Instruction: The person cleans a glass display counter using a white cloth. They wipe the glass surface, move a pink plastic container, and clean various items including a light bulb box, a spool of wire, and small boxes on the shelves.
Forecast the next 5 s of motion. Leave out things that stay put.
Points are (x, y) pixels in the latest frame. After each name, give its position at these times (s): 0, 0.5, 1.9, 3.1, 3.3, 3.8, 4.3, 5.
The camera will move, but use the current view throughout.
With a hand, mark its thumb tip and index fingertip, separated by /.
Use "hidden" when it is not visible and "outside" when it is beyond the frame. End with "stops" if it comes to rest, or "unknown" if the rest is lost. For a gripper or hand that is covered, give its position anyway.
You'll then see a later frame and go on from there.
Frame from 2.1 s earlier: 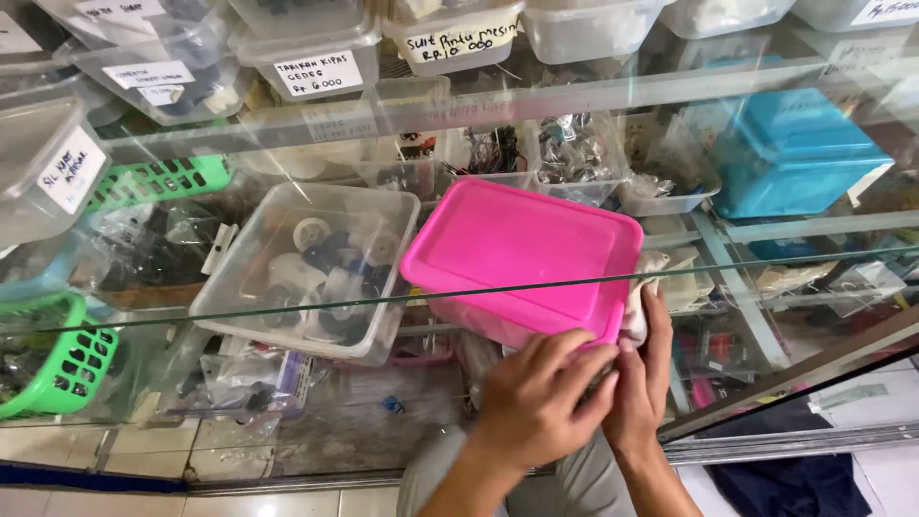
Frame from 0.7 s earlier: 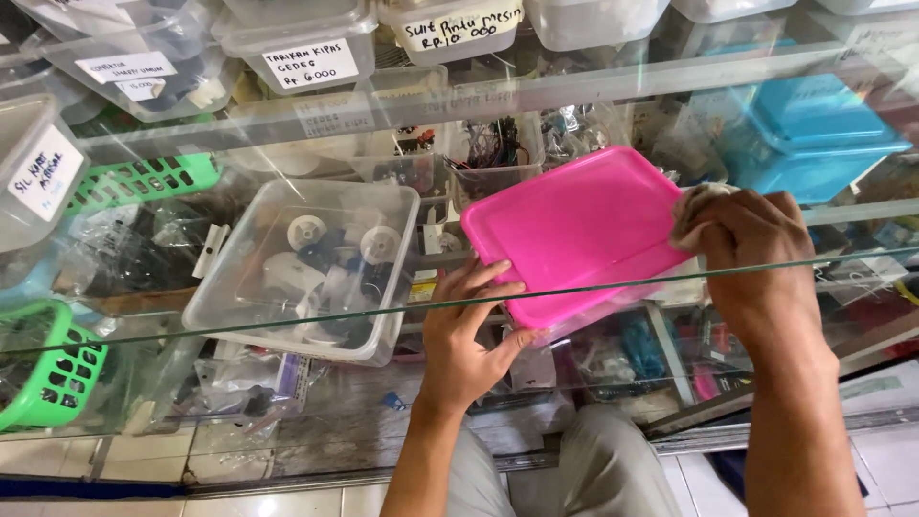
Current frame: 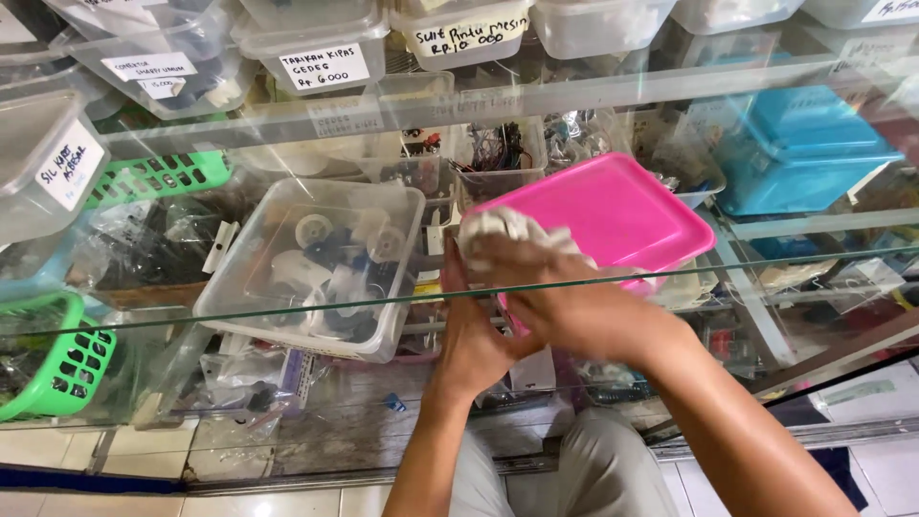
pink-lidded plastic container: (596, 230) (578, 244) (580, 250) (571, 288) (589, 319) (618, 292) (758, 264) (780, 241)
white cloth: (510, 237) (686, 274) (619, 299) (694, 399) (702, 409) (687, 425) (689, 459) (692, 435)
left hand: (550, 329)/(444, 237) (560, 343)/(471, 238) (542, 283)/(458, 242) (523, 379)/(519, 373) (526, 401)/(520, 393) (642, 429)/(513, 295) (656, 311)/(665, 281) (689, 276)/(667, 247)
right hand: (493, 296)/(477, 284) (634, 294)/(670, 279) (585, 340)/(576, 312) (748, 351)/(693, 334) (732, 382)/(720, 311) (685, 379)/(703, 322) (675, 451)/(709, 418) (677, 423)/(701, 388)

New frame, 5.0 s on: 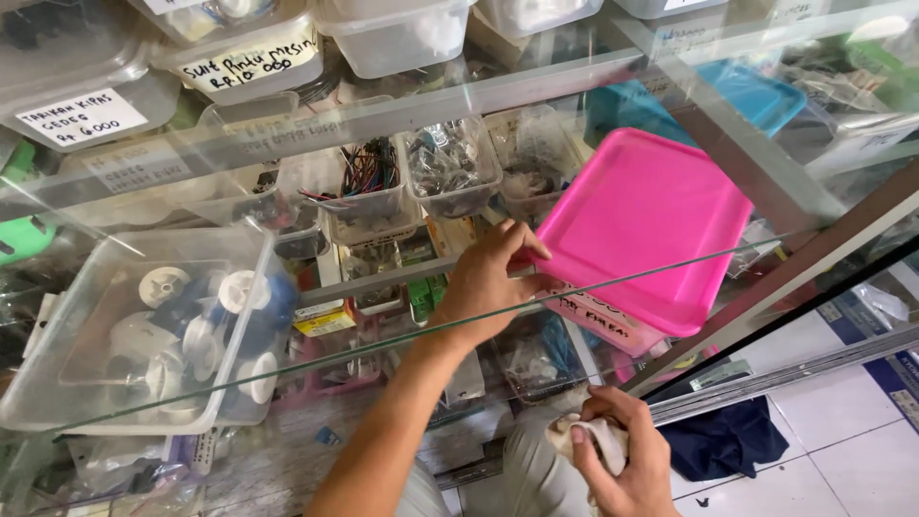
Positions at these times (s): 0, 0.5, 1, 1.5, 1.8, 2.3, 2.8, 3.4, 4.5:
pink-lidded plastic container: (646, 237) (688, 228) (685, 234) (685, 234) (685, 234) (669, 193) (633, 125) (637, 146) (637, 146)
white cloth: (592, 442) (593, 430) (597, 392) (575, 399) (580, 389) (581, 384) (584, 387) (581, 393) (572, 484)
clear container of white and blue parts: (151, 330) (151, 330) (151, 330) (151, 330) (151, 330) (151, 330) (151, 330) (151, 330) (411, 399)
blue lidded plastic container: (689, 103) (689, 103) (689, 103) (746, 103) (763, 112) (743, 125) stops
left hand: (564, 286)/(540, 259) (653, 333)/(629, 284) (591, 169)/(596, 148) (663, 108)/(665, 90) (667, 127)/(673, 117) (784, 240)/(705, 215) (636, 194)/(660, 128) (607, 254)/(621, 228) outside
right hand: (577, 432)/(597, 392) (589, 412)/(621, 360) (595, 355)/(643, 337) (585, 353)/(625, 335) (589, 350)/(629, 326) (591, 333)/(624, 284) (597, 331)/(619, 299) (594, 328)/(610, 301) (578, 382)/(531, 357)

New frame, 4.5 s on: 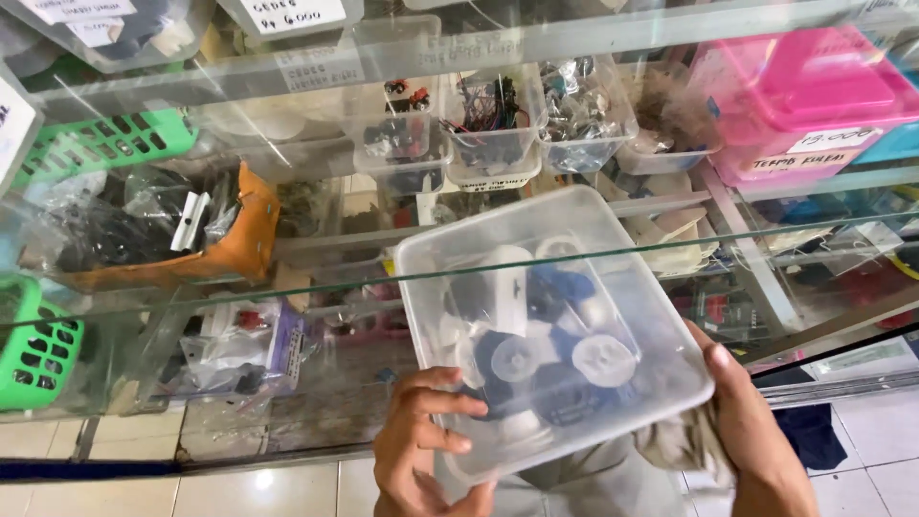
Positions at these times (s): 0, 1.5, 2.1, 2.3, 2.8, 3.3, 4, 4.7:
white cloth: (686, 442) (496, 394) (468, 380) (542, 396) (652, 327) (626, 316) (667, 285) (604, 296)
clear container of white and blue parts: (549, 333) (353, 259) (294, 230) (300, 226) (325, 244) stops
left hand: (492, 469)/(458, 450) (348, 360)/(288, 343) (414, 331)/(333, 316) (388, 305)/(330, 316) (536, 312)/(519, 271) (546, 321)/(520, 276) (545, 318)/(519, 276) (532, 322)/(502, 284)
right hand: (711, 343)/(642, 317) (461, 354)/(470, 298) (426, 329)/(425, 292) (509, 406)/(493, 349) (661, 329)/(664, 298) (616, 318)/(640, 297) (678, 286)/(689, 268) (592, 314)/(603, 277)

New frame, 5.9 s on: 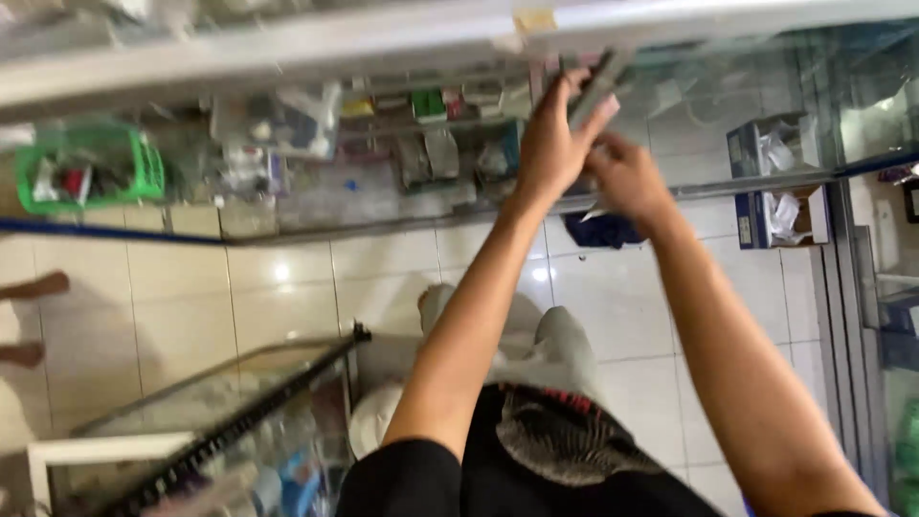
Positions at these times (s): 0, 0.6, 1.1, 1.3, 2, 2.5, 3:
white cloth: (592, 194) (755, 209) (835, 163) (764, 148) (682, 151) (678, 168) (634, 182)
sliding glass cabinet door: (711, 122) (759, 129) (751, 117) (761, 114) (784, 95) (776, 101) (705, 126)
left hand: (612, 105)/(591, 74) (619, 97)/(599, 101) (618, 102)/(598, 99) (623, 88)/(605, 88) (585, 59)/(621, 68) (570, 57)/(615, 37) (482, 106)/(515, 74)
right hand: (585, 154)/(582, 158) (765, 201)/(736, 192) (861, 142)/(847, 102) (772, 134)/(767, 84) (688, 156)/(661, 133) (658, 187)/(646, 164) (633, 188)/(610, 173)

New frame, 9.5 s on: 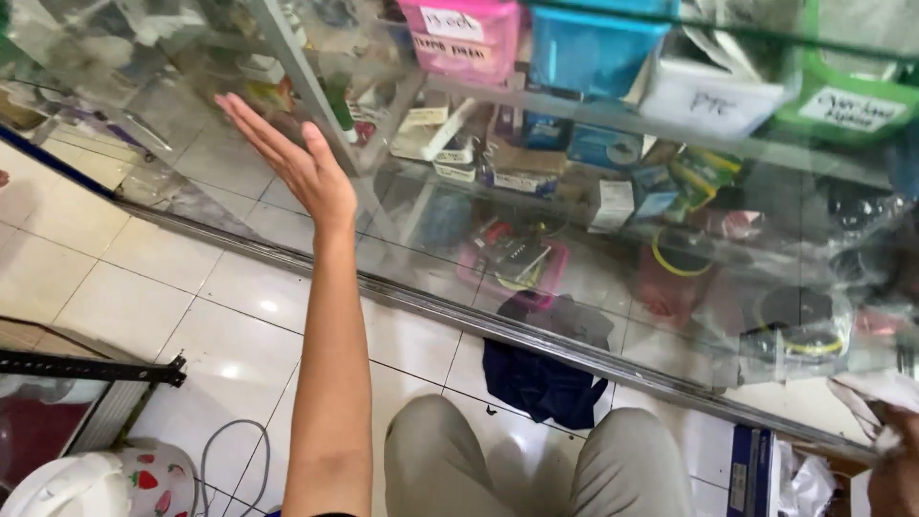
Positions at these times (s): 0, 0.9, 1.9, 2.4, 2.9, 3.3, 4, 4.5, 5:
white cloth: (876, 402) (769, 393) hidden hidden hidden (612, 349) (530, 330) (488, 315) (424, 297)
sliding glass cabinet door: (531, 201) (505, 210) (418, 183) (375, 178) (422, 177) (431, 191) (342, 143) (303, 154) (247, 123)
left hand: (299, 126)/(231, 102) (307, 150)/(243, 137) (199, 116)/(142, 103) (101, 99)/(63, 95) (240, 182)/(244, 205) (267, 208)/(278, 228) (190, 184)/(210, 203) (220, 191)/(227, 209) (167, 178)/(179, 193)
right hand: (883, 433)/(882, 405) (770, 390)/(824, 373) unknown

